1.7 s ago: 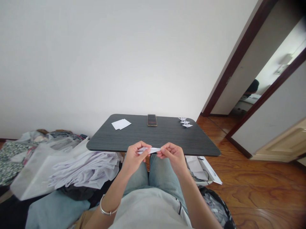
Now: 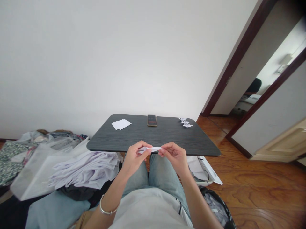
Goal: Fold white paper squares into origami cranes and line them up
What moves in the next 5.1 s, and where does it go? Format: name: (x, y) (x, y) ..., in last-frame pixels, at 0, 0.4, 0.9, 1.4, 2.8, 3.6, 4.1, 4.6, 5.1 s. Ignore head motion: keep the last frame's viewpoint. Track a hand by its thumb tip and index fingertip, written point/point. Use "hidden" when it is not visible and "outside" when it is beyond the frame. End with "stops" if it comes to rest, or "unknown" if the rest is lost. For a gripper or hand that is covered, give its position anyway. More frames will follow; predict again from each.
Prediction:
right hand: (161, 150)/(161, 149) (160, 152)/(161, 152) (157, 153)/(157, 152) (156, 152)/(158, 153) (154, 150)/(155, 152) (157, 149)/(157, 150) (158, 148)/(158, 148) (157, 150)/(157, 149) (156, 150)/(155, 151)

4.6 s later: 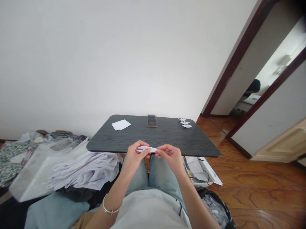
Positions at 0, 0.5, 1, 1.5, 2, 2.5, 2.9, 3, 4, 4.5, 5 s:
left hand: (152, 149)/(149, 148) (153, 150)/(150, 149) (154, 152)/(151, 149) (152, 149)/(148, 144) (150, 149)/(146, 143) (151, 148)/(147, 143) (148, 147)/(149, 141) (148, 147)/(149, 141) (149, 146)/(150, 146) (152, 149)/(151, 147) (154, 151)/(151, 148)
right hand: (157, 150)/(157, 150) (156, 150)/(155, 151) (154, 153)/(156, 154) (154, 153)/(156, 155) (157, 153)/(157, 155) (156, 152)/(157, 155) (158, 150)/(159, 154) (158, 151)/(159, 154) (158, 147)/(159, 150) (154, 153)/(154, 151) (157, 150)/(160, 144)

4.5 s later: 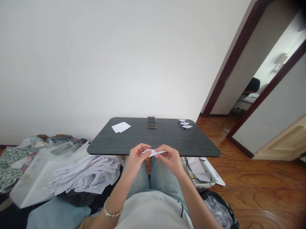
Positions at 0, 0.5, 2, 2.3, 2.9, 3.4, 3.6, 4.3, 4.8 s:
left hand: (153, 151)/(151, 149) (155, 153)/(151, 150) (157, 153)/(155, 151) (157, 155)/(155, 154) (155, 153)/(156, 154) (156, 154)/(154, 152) (155, 154)/(153, 153) (155, 154)/(150, 154) (153, 152)/(152, 152)
right hand: (155, 155)/(154, 153) (158, 152)/(160, 146) (156, 153)/(156, 153) (157, 154)/(157, 154) (158, 153)/(158, 155) (156, 153)/(156, 154) (156, 154)/(156, 154) (157, 153)/(159, 148) (158, 151)/(155, 150)

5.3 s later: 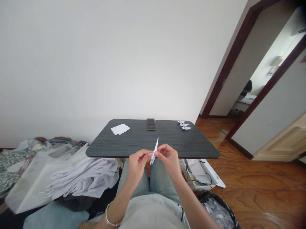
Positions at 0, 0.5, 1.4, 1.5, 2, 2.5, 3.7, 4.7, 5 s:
folded white origami paper: (154, 153) (154, 152) (153, 159) (153, 159) (153, 158) (152, 157) (152, 154) (155, 154) (156, 154)
left hand: (151, 154)/(155, 155) (153, 155)/(154, 156) (153, 155)/(153, 155) (153, 155)/(153, 156) (150, 156)/(154, 158) (152, 155)/(150, 150) (150, 152)/(150, 148) (149, 151)/(149, 153) (153, 155)/(154, 151)
right hand: (155, 152)/(157, 152) (154, 154)/(157, 153) (155, 154)/(155, 155) (155, 154)/(155, 156) (156, 152)/(155, 153) (154, 154)/(154, 155) (154, 156)/(154, 155) (159, 151)/(158, 147) (160, 151)/(159, 146)

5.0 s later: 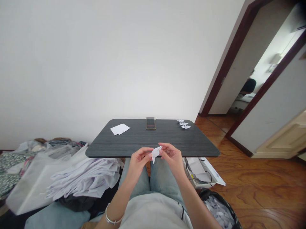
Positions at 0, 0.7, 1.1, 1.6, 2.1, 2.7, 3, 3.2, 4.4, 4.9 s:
left hand: (153, 154)/(154, 150) (155, 158)/(155, 153) (154, 155)/(152, 151) (153, 154)/(151, 149) (153, 154)/(150, 148) (152, 154)/(148, 149) (152, 154)/(148, 148) (152, 154)/(149, 149) (152, 155)/(155, 151) (151, 156)/(152, 155)
right hand: (160, 150)/(159, 145) (159, 150)/(159, 147) (158, 151)/(158, 145) (154, 154)/(157, 155) (156, 153)/(156, 154) (154, 154)/(154, 154) (156, 155)/(153, 153) (158, 155)/(155, 154) (157, 155)/(156, 157) (157, 156)/(158, 159)

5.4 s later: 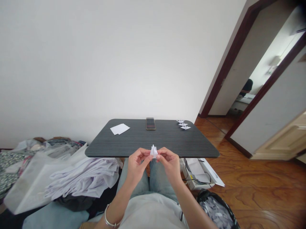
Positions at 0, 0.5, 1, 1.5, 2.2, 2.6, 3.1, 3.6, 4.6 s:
folded white origami paper: (154, 152) (154, 152) (155, 156) (155, 157) (156, 157) (157, 160) (157, 159) (155, 157) (155, 156)
left hand: (153, 155)/(152, 155) (154, 155)/(153, 154) (154, 157)/(156, 158) (155, 158)/(156, 161) (157, 158)/(157, 160) (157, 160)/(156, 163) (159, 161)/(158, 162) (158, 159)/(155, 160) (159, 158)/(155, 159)

